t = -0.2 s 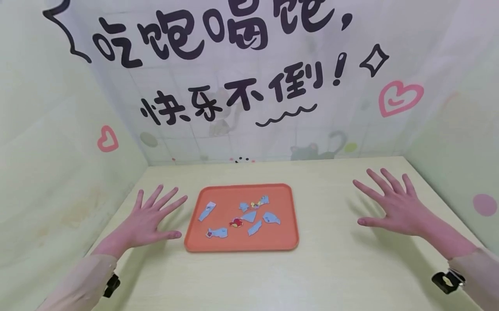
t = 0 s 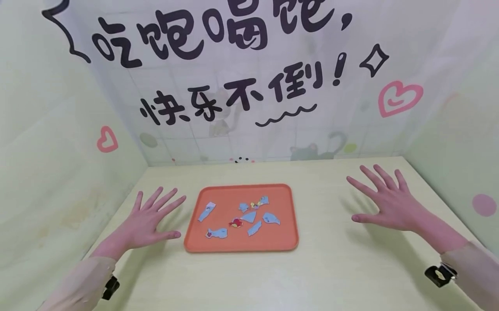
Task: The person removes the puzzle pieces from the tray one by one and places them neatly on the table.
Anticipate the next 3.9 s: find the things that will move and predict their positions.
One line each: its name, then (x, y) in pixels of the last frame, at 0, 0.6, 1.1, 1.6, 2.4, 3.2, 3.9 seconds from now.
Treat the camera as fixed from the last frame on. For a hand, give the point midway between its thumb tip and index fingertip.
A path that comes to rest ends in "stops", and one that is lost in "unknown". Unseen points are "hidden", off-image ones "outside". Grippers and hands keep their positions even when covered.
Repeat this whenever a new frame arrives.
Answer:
left hand: (176, 215) (178, 218) (182, 223) (182, 227) (184, 232) stops
right hand: (341, 198) (316, 187) (292, 179) (272, 177) (255, 187) (255, 201) (256, 197)

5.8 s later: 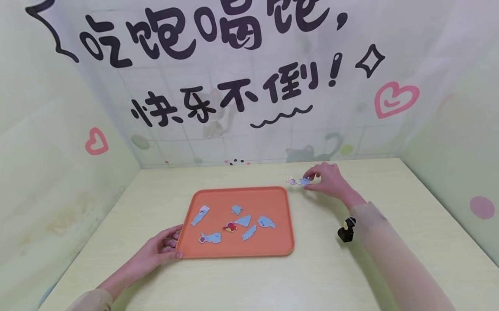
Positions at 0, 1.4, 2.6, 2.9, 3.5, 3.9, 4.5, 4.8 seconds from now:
blue puzzle piece with yellow and pink tip: (299, 181) (302, 191) stops
right hand: (295, 183) (299, 191) (299, 191) (299, 191) (295, 184) (277, 188) (256, 213) (254, 218)

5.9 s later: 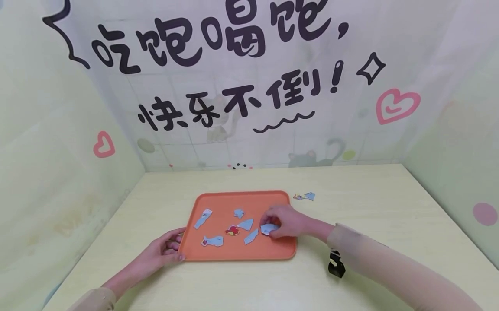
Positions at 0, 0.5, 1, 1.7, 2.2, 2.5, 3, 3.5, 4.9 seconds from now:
wide curved blue puzzle piece: (269, 229) (279, 220) (304, 195) (324, 188) (329, 193) stops
right hand: (256, 230) (267, 220) (292, 196) (311, 189) (316, 192) stops

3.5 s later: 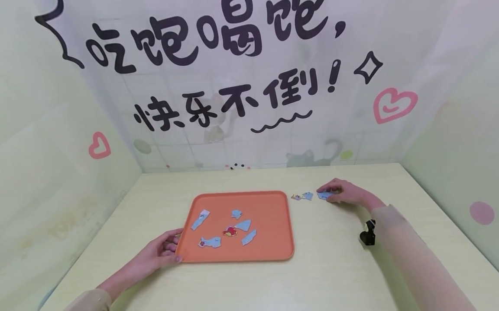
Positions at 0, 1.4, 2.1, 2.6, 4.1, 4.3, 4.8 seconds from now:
right hand: (313, 195) (313, 195) (312, 194) (294, 187) (238, 226) (237, 231) (238, 238)

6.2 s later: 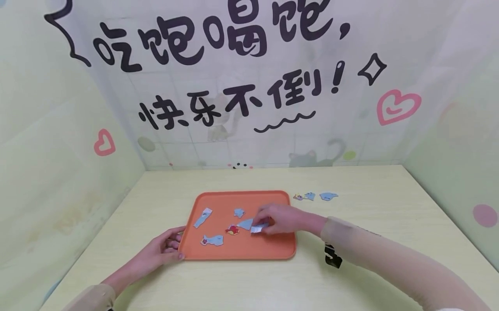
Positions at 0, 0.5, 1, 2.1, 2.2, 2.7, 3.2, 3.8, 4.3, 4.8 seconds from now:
narrow blue strip puzzle piece: (258, 228) (279, 214) (311, 191) (352, 190) (352, 192) (352, 195) stops
right hand: (249, 230) (269, 214) (301, 192) (343, 190) (343, 191) (341, 194) stops

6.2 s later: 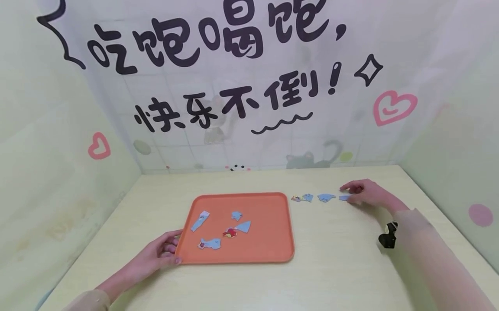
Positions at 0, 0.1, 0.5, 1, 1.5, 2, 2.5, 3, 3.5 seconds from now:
triangular blue puzzle piece: (244, 227) (244, 227) (244, 227) (244, 227) (244, 227) (244, 227) (243, 227) (250, 218) (270, 202)
right hand: (333, 194) (328, 191) (302, 184) (264, 190) (240, 211) (235, 225) (234, 229) (241, 220) (262, 203)

